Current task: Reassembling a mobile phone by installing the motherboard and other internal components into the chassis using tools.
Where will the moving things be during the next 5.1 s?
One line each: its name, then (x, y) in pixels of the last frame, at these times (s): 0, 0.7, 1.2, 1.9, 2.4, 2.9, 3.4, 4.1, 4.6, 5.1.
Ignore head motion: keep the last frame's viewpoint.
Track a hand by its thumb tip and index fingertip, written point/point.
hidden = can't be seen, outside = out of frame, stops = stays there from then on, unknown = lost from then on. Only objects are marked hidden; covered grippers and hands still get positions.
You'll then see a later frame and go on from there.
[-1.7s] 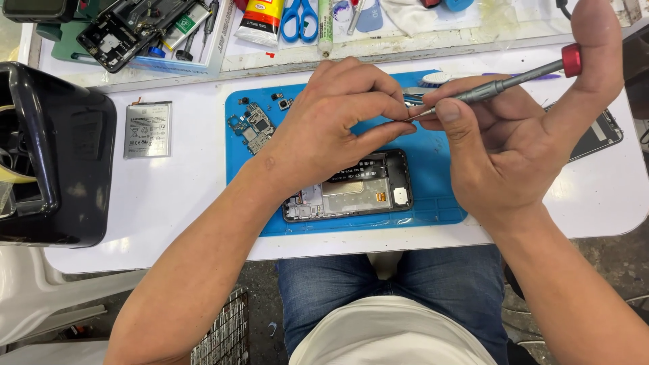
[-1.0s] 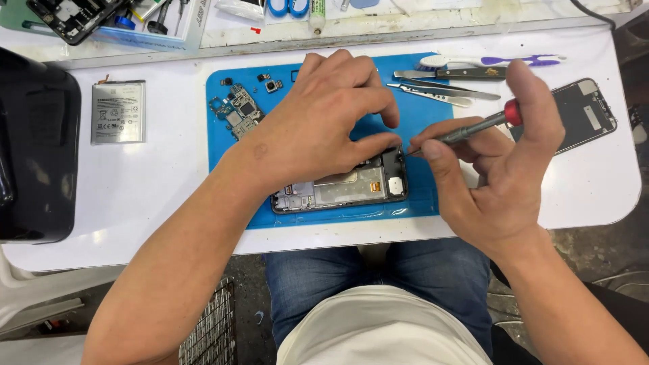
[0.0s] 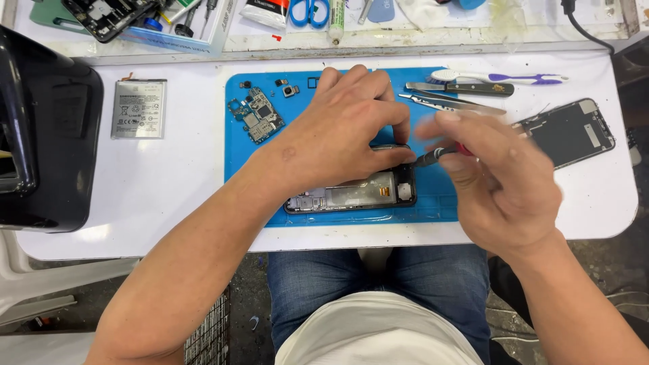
gray screwdriver with red cap: (438, 155) (435, 158) (514, 103) (448, 140) (450, 136) (438, 151) (477, 98) (470, 79) (518, 73) (458, 75)
left hand: (413, 161)/(399, 147) (413, 154)/(397, 147) (408, 154)/(397, 150) (404, 150)/(393, 148) (407, 148)/(393, 143) (406, 156)/(388, 147) (259, 85)/(253, 90) (268, 87)/(258, 98) (343, 103)/(330, 106) (382, 98)/(373, 105)
right hand: (449, 156)/(442, 123) (431, 156)/(440, 133) (491, 109)/(524, 58) (415, 157)/(425, 176) (430, 159)/(423, 170) (417, 168)/(427, 179) (499, 61)/(443, 97) (460, 79)/(424, 68) (506, 68)/(471, 56) (433, 86)/outside

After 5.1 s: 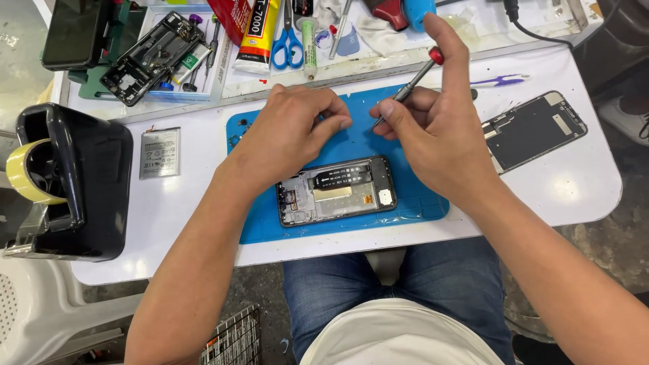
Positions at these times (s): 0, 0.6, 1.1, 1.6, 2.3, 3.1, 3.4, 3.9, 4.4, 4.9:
gray screwdriver with red cap: (405, 92) (459, 86) (451, 92) (444, 96) (419, 148) (385, 174) (381, 174) (382, 171) (379, 174) (385, 183)
left hand: (350, 119)/(345, 126) (365, 118)/(369, 98) (371, 125)/(368, 91) (370, 127)/(367, 95) (354, 121)/(357, 101) (335, 134)/(337, 136) (346, 139)/(341, 137) (345, 139)/(346, 139) (341, 135)/(346, 139) (346, 136)/(338, 139)
right hand: (385, 104)/(428, 22) (429, 100)/(519, 33) (420, 99)/(513, 44) (412, 109)/(495, 47) (401, 158)/(449, 103) (374, 187)/(387, 147) (397, 167)/(387, 139) (376, 182)/(381, 143) (398, 171)/(374, 157) (385, 189)/(389, 158)

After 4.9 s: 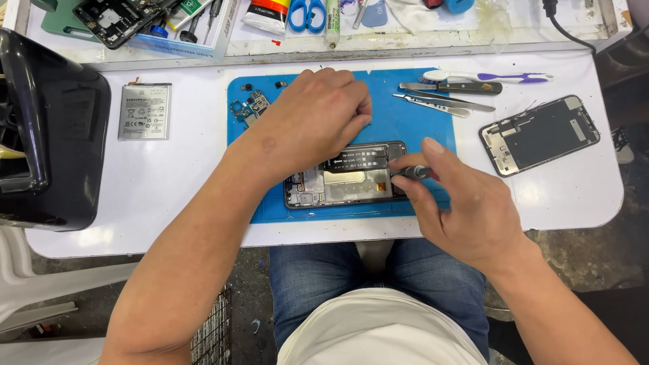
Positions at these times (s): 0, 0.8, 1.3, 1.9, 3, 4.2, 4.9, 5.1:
gray screwdriver with red cap: (416, 172) (523, 114) (523, 119) (515, 120) (450, 153) (447, 154) (535, 123) (520, 122)
left hand: (366, 118)/(358, 120) (426, 129)/(434, 109) (428, 130)/(433, 109) (429, 135)/(437, 113) (373, 116)/(375, 123) (396, 128)/(400, 117) (420, 138)/(431, 120) (422, 138)/(430, 117)
right hand: (408, 179)/(433, 145) (496, 115)/(622, 65) (495, 117)/(626, 79) (483, 115)/(609, 75) (462, 155)/(455, 124) (435, 155)/(444, 130) (501, 122)/outside (484, 121)/(630, 73)

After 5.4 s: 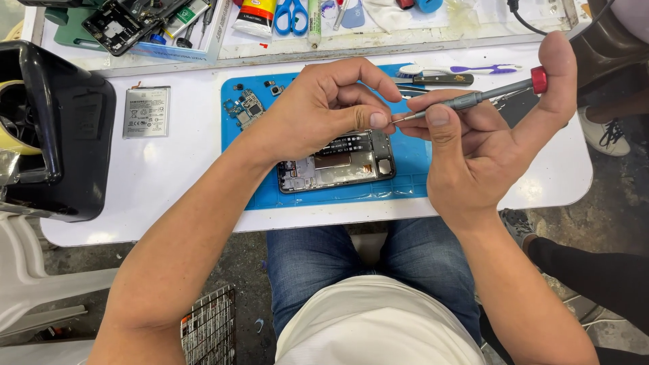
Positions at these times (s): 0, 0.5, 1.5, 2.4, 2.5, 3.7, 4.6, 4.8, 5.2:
gray screwdriver with red cap: (469, 99) (461, 95) (400, 158) (394, 155) (399, 153) (389, 165) (437, 132) (435, 130) (449, 129)
open black phone chassis: (337, 162) (337, 162) (332, 163) (327, 167) (326, 167) (325, 169) (331, 168) (333, 168) (338, 160)
left hand: (387, 118)/(398, 97) (388, 108)/(398, 96) (379, 127)/(369, 129) (380, 128)/(364, 135) (380, 131)/(363, 136) (378, 130)/(365, 134) (367, 160)/(362, 131) (366, 157)/(364, 127) (364, 150)/(359, 127)
right hand: (439, 105)/(556, 56) (432, 94)/(527, 47) (397, 168)/(404, 125) (395, 156)/(389, 132) (400, 152)/(392, 133) (387, 170)/(385, 136) (424, 139)/(474, 97) (421, 139)/(470, 97) (429, 128)/(437, 129)

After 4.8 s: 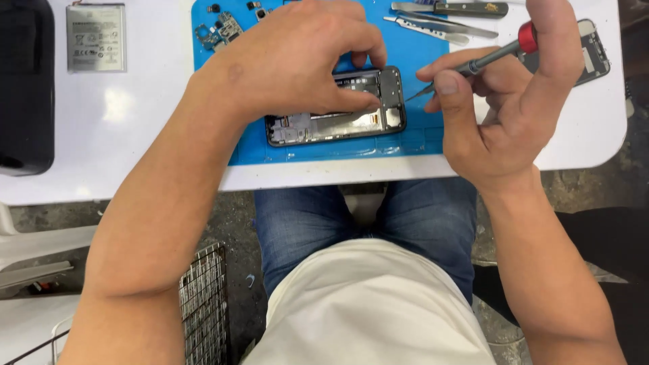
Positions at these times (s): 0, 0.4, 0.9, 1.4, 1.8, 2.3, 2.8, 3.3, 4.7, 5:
gray screwdriver with red cap: (472, 67) (483, 68) (513, 67) (502, 45) (488, 29) (478, 70) (487, 7) (289, 152) (382, 44) (346, 54)
open black phone chassis: (336, 115) (342, 103) (338, 107) (320, 112) (347, 60) outside (309, 87) (309, 87) (332, 127) (329, 123)
left hand: (373, 105)/(373, 67) (370, 97)/(366, 67) (387, 113)/(357, 84) (380, 103)/(359, 79) (395, 77)/(390, 45) (388, 12)/(393, 4) outside (370, 28)/(345, 36) (297, 150)/(271, 73) (308, 162)/(265, 40)
right hand: (447, 81)/(534, 14) (458, 67)/(466, 69) (488, 71)/(516, 48) (484, 44)/outside (462, 64)/outside (448, 92)/(537, 4) (469, 27)/(462, 10) (314, 139)/(257, 91) (357, 50)/(337, 48) (317, 69)/(355, 82)

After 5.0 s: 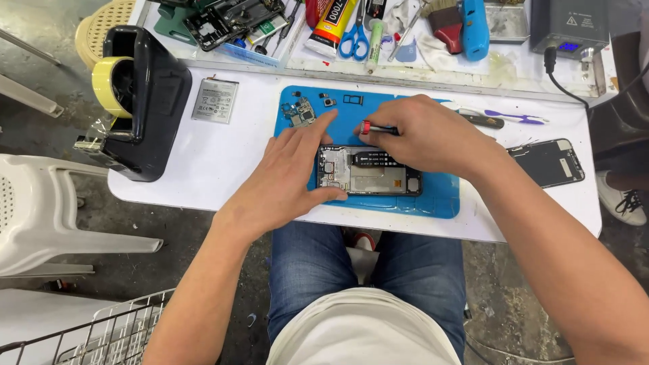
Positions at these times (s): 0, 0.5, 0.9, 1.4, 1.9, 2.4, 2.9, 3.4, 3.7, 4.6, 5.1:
gray screwdriver with red cap: (385, 130) (433, 106) (480, 154) (485, 104) (461, 113) (454, 121) (429, 125) hidden hidden hidden (435, 118)
open black phone chassis: (369, 171) (379, 131) (395, 146) (401, 161) (385, 165) stops
phone motherboard: (299, 113) (299, 113) (299, 113) (299, 113) (299, 113) (305, 123) (296, 135) (296, 132) (296, 133) (283, 120) (315, 77)
left hand: (346, 198)/(336, 114) (374, 173)/(333, 97) (396, 176)/(395, 104) (396, 193)/(410, 134) (334, 146)/(327, 114) (308, 144)/(292, 92) (298, 158)/(279, 106) (296, 153)/(283, 102) (298, 150)/(280, 93) (286, 146)/(269, 83) (299, 91)/(328, 43)
right hand: (364, 136)/(389, 149) (403, 112)/(396, 112) (471, 147)/(446, 141) (467, 94)/(441, 67) (466, 103)/(436, 81) (428, 124)/(431, 100) (406, 123)/(404, 112) (336, 105)/(333, 95) (334, 88)/(329, 86) (302, 100)/(300, 103) (382, 66)/(379, 64)

